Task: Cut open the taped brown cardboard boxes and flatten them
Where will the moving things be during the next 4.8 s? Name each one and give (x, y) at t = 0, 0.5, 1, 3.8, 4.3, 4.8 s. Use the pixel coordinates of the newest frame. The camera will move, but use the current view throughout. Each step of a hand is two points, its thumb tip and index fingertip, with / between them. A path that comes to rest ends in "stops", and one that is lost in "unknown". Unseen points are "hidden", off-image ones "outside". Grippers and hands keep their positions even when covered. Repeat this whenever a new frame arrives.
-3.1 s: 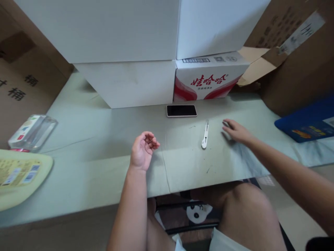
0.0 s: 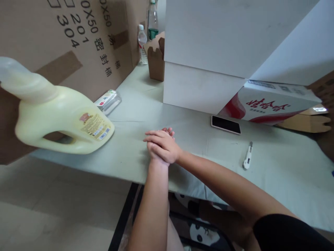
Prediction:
right hand: (148, 146)/(141, 142) (168, 153)/(157, 142) (176, 155)/(164, 142) unknown

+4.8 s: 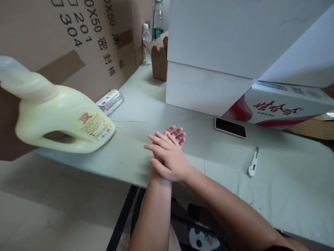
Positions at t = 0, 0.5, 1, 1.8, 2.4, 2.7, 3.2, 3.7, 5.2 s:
white utility knife: (254, 162) (254, 162) (254, 154) (249, 161) (246, 164) (247, 166) (231, 159) (235, 163) (235, 161)
right hand: (150, 161)/(142, 149) (212, 159)/(207, 149) (238, 167)/(237, 158) (239, 190)/(232, 182) (236, 187)/(231, 181) (240, 183)/(237, 178) (216, 173)/(217, 166) (216, 174)/(220, 171) (219, 168)/(213, 170)

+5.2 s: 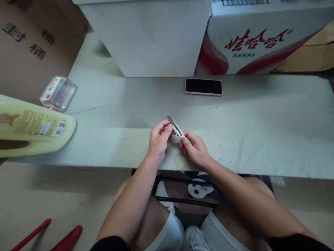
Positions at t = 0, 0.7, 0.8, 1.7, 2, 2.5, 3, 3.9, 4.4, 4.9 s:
white utility knife: (177, 129) (177, 130) (176, 130) (176, 130) (176, 130) (175, 129) (177, 130) (112, 94) (49, 79) (185, 115)
small taped brown cardboard box: hidden hidden hidden hidden (55, 80) (55, 80) (55, 80) (55, 80) (57, 83) (143, 125)
left hand: (173, 124)/(174, 124) (174, 124)/(173, 122) (174, 124)/(172, 122) (173, 124)/(172, 123) (174, 124)/(172, 123) (173, 123)/(171, 122) (172, 124)/(172, 124) (96, 120)/(103, 130) (85, 126)/(88, 136) (59, 130)/(77, 130)
right hand: (180, 137)/(177, 141) (181, 138)/(178, 144) (181, 138)/(178, 144) (180, 138)/(176, 141) (179, 138)/(175, 140) (179, 138)/(174, 138) (180, 139)/(177, 139) (89, 106)/(105, 107) (46, 94)/(62, 91) (156, 121)/(162, 117)

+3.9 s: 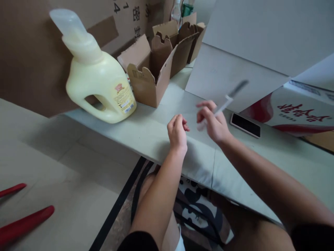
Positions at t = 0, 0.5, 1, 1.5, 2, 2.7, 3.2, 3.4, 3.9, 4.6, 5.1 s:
white utility knife: (223, 106) (164, 73) (294, 145) (305, 189) (303, 185) (305, 192) (300, 188) (300, 188) (300, 188) (300, 189) (295, 178)
small taped brown cardboard box: (149, 73) (150, 74) (208, 133) (225, 158) (231, 159) (233, 161) (232, 161) (232, 160) (232, 161) (233, 161) (227, 158)
left hand: (181, 114)/(184, 124) (168, 115)/(171, 124) (154, 109)/(161, 115) unknown
right hand: (201, 106)/(195, 108) (156, 81)/(160, 82) (257, 139)/(247, 136) (279, 169)/(285, 161) (279, 175)/(280, 164) (278, 176)/(268, 174) (278, 177)/(270, 173) (277, 176)/(271, 173) (275, 176)/(270, 173) (275, 177)/(271, 173) (278, 168)/(265, 166)

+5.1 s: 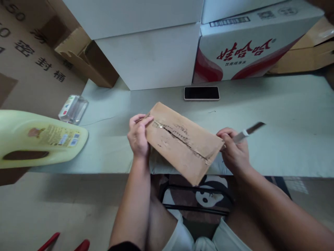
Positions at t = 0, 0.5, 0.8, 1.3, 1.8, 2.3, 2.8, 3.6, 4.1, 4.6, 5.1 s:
white utility knife: (240, 137) (231, 145) (242, 145) (255, 147) (256, 149) (255, 139) (235, 126) (258, 118) (246, 134) (252, 150) (261, 144)
small taped brown cardboard box: (184, 143) (179, 111) (187, 103) (201, 108) (199, 118) (188, 134) (186, 127) (190, 125) stops
right hand: (220, 134)/(215, 136) (210, 147)/(199, 133) (226, 143)/(212, 125) (233, 142)/(218, 135) (233, 144)/(217, 135) (234, 142)/(221, 147) (238, 122)/(230, 126) (257, 125)/(252, 113) (261, 147)/(254, 127) (245, 150)/(237, 147) (248, 142)/(248, 140)

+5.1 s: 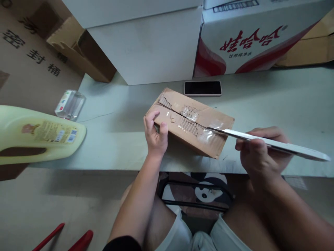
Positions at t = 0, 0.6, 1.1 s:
white utility knife: (266, 143) (252, 143) (262, 143)
right hand: (251, 141)/(251, 139) (235, 134)/(234, 144) (247, 138)/(254, 137)

